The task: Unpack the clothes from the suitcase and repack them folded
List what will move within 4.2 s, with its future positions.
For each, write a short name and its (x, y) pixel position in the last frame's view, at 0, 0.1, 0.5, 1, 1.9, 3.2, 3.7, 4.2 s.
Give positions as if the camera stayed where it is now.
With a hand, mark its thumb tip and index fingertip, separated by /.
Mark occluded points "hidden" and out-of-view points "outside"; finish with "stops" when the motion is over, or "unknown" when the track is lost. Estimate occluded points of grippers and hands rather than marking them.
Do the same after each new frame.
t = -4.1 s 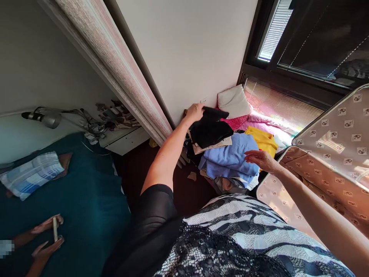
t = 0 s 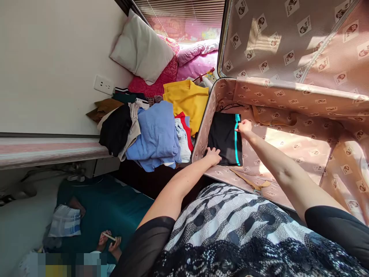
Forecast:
tan suitcase strap: (274, 123) (274, 123) (274, 123) (277, 114) (282, 93) (285, 95) (268, 106) (268, 106)
left hand: (213, 162)/(219, 162) (210, 162)/(214, 161) (209, 165)/(212, 161) (219, 156)/(222, 152) (213, 160)/(217, 156) (217, 162)/(221, 157) (145, 146)/(138, 137) (119, 128)/(122, 121)
right hand: (238, 125)/(241, 124) (236, 124)/(239, 124) (249, 126)/(249, 126) unknown

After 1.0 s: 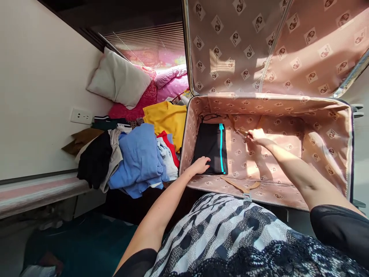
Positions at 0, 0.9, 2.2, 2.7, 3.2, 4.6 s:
plain black garment: (95, 158) (95, 158) (95, 158) (95, 158) (102, 151) (172, 180)
tan suitcase strap: (248, 118) (248, 101) (251, 101) (247, 103) stops
left hand: (207, 166)/(210, 162) (202, 171)/(206, 167) (205, 173)/(209, 167) (128, 171)/(119, 164) (99, 158)/(102, 149) (157, 168)/(158, 158)

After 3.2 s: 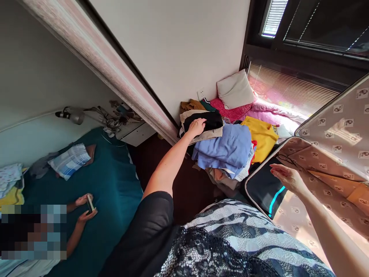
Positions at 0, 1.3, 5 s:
plain black garment: (206, 122) (254, 179) (239, 148)
folded beige garment: (205, 133) (205, 133) (334, 259)
left hand: (204, 124)/(206, 120) (248, 161)/(249, 155) unknown
right hand: (269, 171)/(266, 168) (257, 178)/(257, 171) outside

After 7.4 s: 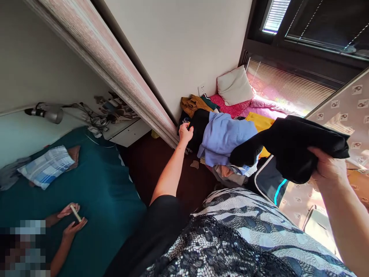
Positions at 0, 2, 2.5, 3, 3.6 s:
plain black garment: (297, 146) (209, 127) stops
yellow top: (261, 125) (261, 125) (270, 126) (282, 127) outside
left hand: (191, 127)/(190, 124) (221, 140)/(226, 132) (221, 140)/(225, 132) (220, 140)/(224, 132) (324, 163)/(343, 130)
right hand: (302, 144)/(308, 136) (269, 133)/(272, 131) unknown

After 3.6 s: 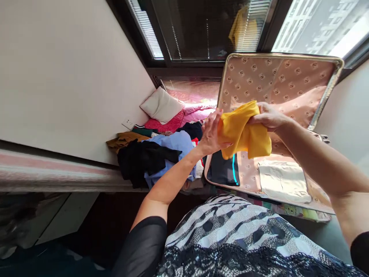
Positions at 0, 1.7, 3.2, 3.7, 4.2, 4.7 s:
plain black garment: (150, 158) (150, 158) (150, 158) (150, 158) (151, 152) (142, 152)
yellow top: (245, 130) (291, 148) (279, 150) stops
left hand: (227, 141)/(221, 115) (271, 145)/(269, 137) (240, 172)/(241, 167) (159, 166)/(145, 153) (134, 154)/(134, 148) (154, 152)/(149, 144)
right hand: (245, 124)/(241, 116) (310, 151)/(312, 146) unknown

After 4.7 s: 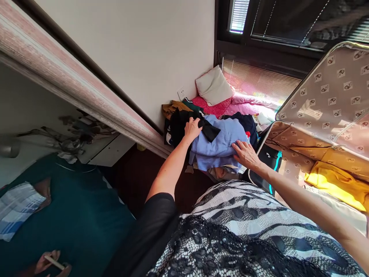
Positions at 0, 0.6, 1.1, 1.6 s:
plain black garment: (193, 125) (184, 121) (183, 125) (183, 125)
left hand: (203, 129)/(201, 120) (201, 124)/(195, 115) (212, 159)/(216, 142) (225, 161)/(225, 139)
right hand: (234, 155)/(231, 145) (234, 142)/(231, 135) (232, 160)/(228, 150) (232, 149)/(224, 144)

